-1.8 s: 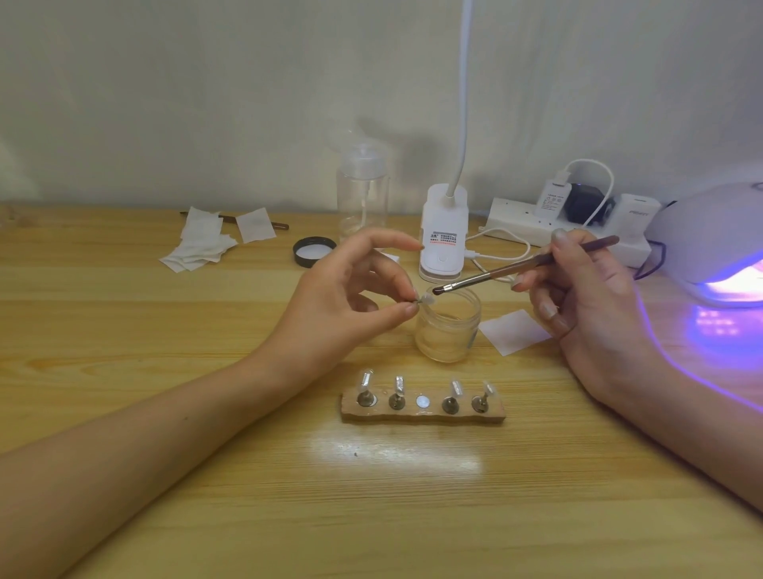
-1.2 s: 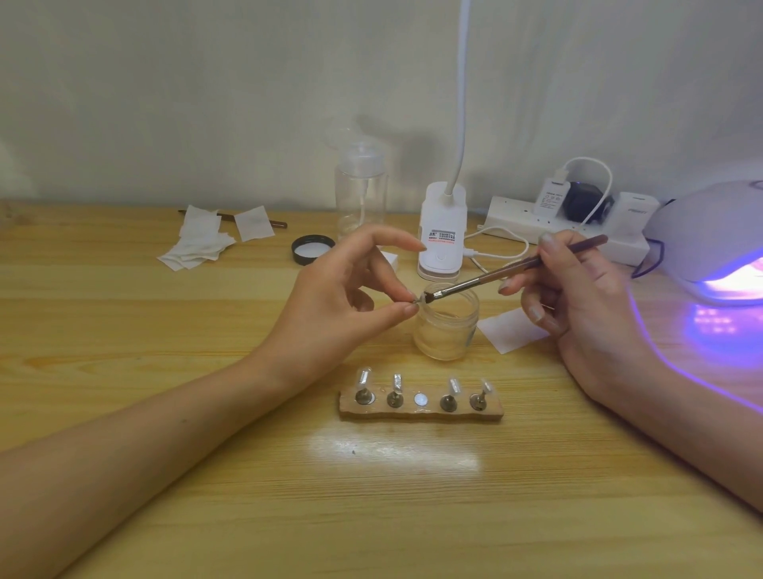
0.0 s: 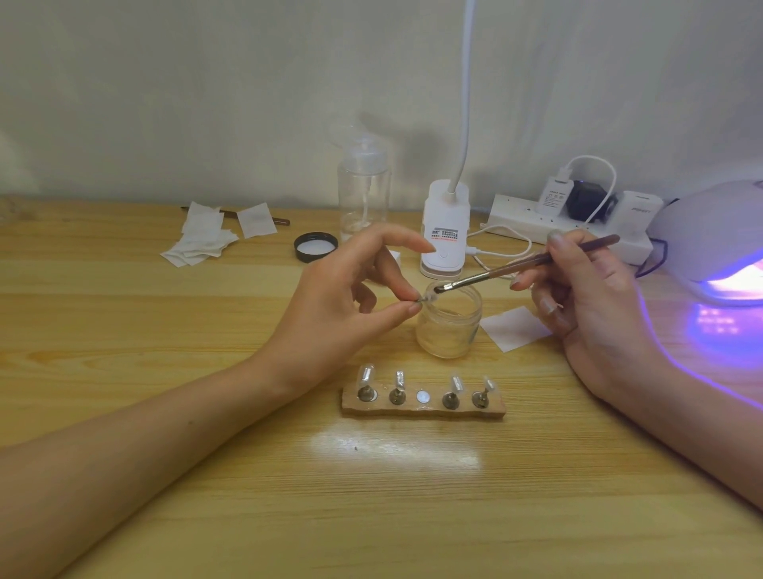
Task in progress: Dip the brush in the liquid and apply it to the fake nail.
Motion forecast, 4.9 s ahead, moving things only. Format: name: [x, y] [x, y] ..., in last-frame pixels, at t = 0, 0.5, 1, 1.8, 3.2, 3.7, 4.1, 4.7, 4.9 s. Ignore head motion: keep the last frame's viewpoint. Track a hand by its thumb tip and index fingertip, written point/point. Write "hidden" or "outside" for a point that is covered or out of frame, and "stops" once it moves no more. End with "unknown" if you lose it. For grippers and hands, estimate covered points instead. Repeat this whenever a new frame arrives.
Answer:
right hand: [554, 223]/[557, 255] [553, 219]/[550, 253] [552, 224]/[553, 256] [556, 220]/[555, 251] [544, 230]/[547, 257] [556, 224]/[556, 251] [572, 217]/[574, 245] stops

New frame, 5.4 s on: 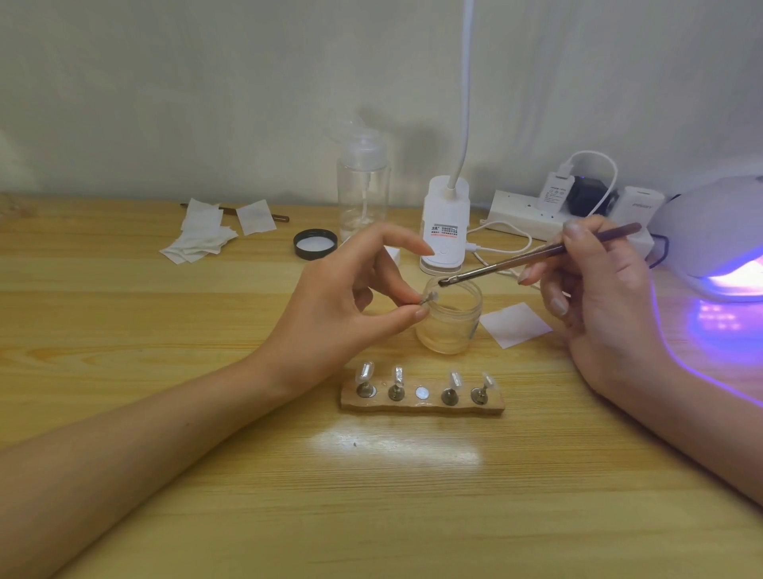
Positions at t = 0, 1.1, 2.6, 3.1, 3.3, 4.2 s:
left hand: [426, 306]/[425, 253] [430, 309]/[423, 255] [433, 312]/[429, 256] [432, 309]/[428, 251] [432, 308]/[428, 249] [430, 299]/[431, 225]
right hand: [569, 217]/[573, 244] [561, 221]/[567, 249] [560, 220]/[558, 249] [563, 214]/[568, 243] [553, 223]/[557, 252] [552, 226]/[555, 254]

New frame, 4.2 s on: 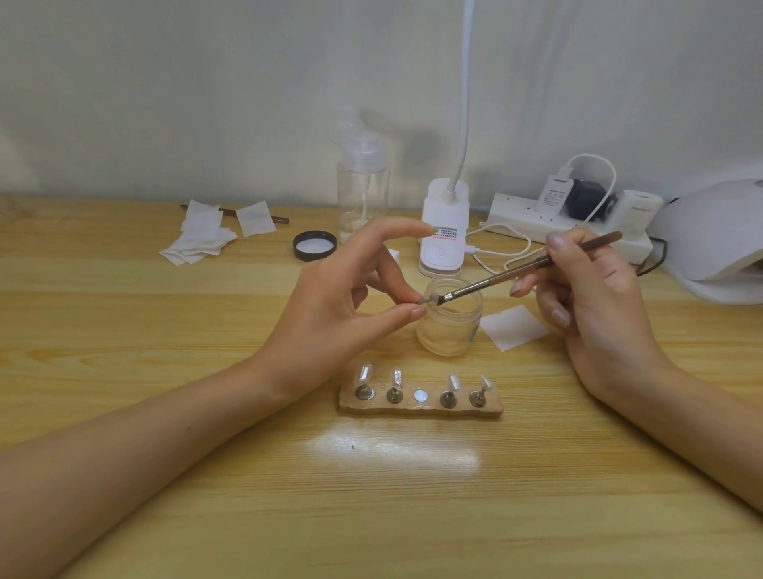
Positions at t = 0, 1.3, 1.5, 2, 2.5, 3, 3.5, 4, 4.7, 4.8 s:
brown-handled nail brush: [529, 267] [534, 260] [526, 263] [528, 266] [534, 260] [528, 265] [594, 248] [596, 253] [534, 257] [527, 264]
left hand: [429, 302]/[430, 228] [426, 296]/[437, 235] [427, 296]/[435, 236] [428, 298]/[436, 240] [428, 301]/[438, 244] [430, 301]/[440, 244] [429, 304]/[435, 246] stops
right hand: [551, 230]/[554, 257] [563, 218]/[565, 249] [552, 222]/[552, 251] [554, 226]/[558, 251] [562, 220]/[562, 248] [551, 224]/[556, 254] [614, 202]/[623, 221] [611, 227]/[613, 222] [559, 214]/[568, 245] [550, 223]/[563, 253]

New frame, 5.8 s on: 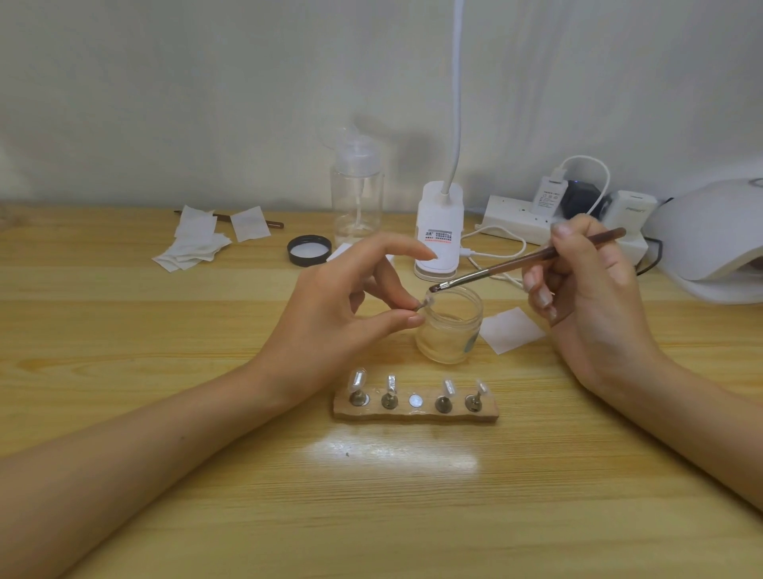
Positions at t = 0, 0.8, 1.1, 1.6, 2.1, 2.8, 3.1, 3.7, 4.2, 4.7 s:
brown-handled nail brush: [527, 260] [536, 265] [528, 267] [527, 265] [527, 264] [530, 268] [541, 267] stops
clear fake nail on metal stand: [424, 303] [424, 303] [423, 304] [422, 303] [422, 303] [423, 300] [422, 293] [467, 379] [423, 397] [417, 396]
left hand: [426, 310]/[429, 253] [428, 313]/[430, 248] [427, 313]/[426, 251] [427, 315]/[425, 252] [429, 313]/[424, 247] [429, 311]/[422, 247] [421, 299]/[410, 233] [473, 365]/[513, 227] [430, 391]/[441, 261] [460, 401]/[493, 277]
right hand: [553, 221]/[563, 251] [555, 225]/[569, 251] [546, 230]/[559, 256] [546, 230]/[559, 256] [548, 228]/[558, 255] [548, 230]/[564, 256] [559, 229]/[574, 253] [570, 228]/[582, 249] [565, 231]/[577, 250] [566, 228]/[575, 249]

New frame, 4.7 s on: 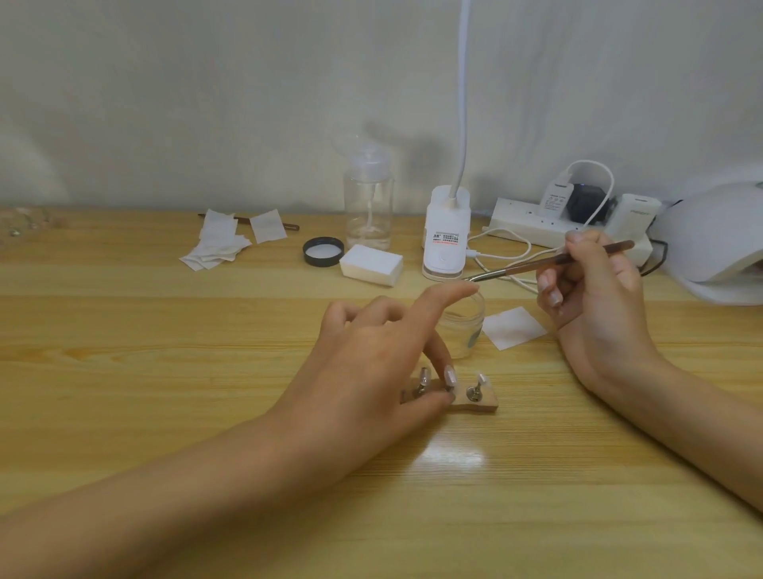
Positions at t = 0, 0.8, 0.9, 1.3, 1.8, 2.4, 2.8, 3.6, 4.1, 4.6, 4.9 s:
brown-handled nail brush: [542, 264] [545, 264] [545, 263] [539, 265] [520, 268] [527, 270] [529, 268] [530, 262] [525, 265] [534, 261] [531, 268]
clear fake nail on metal stand: [451, 383] [400, 267] [403, 258] [419, 296] [429, 298] stops
left hand: [461, 392]/[490, 277] [418, 270]/[404, 188] [412, 266]/[401, 191] [421, 297]/[410, 208] [426, 299]/[417, 222] [431, 292]/[421, 223] [430, 292]/[420, 222] [423, 295]/[421, 228] [423, 294]/[421, 227] [429, 295]/[422, 232] [430, 297]/[422, 235]
right hand: [566, 231]/[573, 251] [570, 232]/[579, 255] [570, 233]/[577, 253] [562, 232]/[570, 253] [546, 229]/[551, 258] [545, 235]/[557, 259] [551, 232]/[561, 255] stops

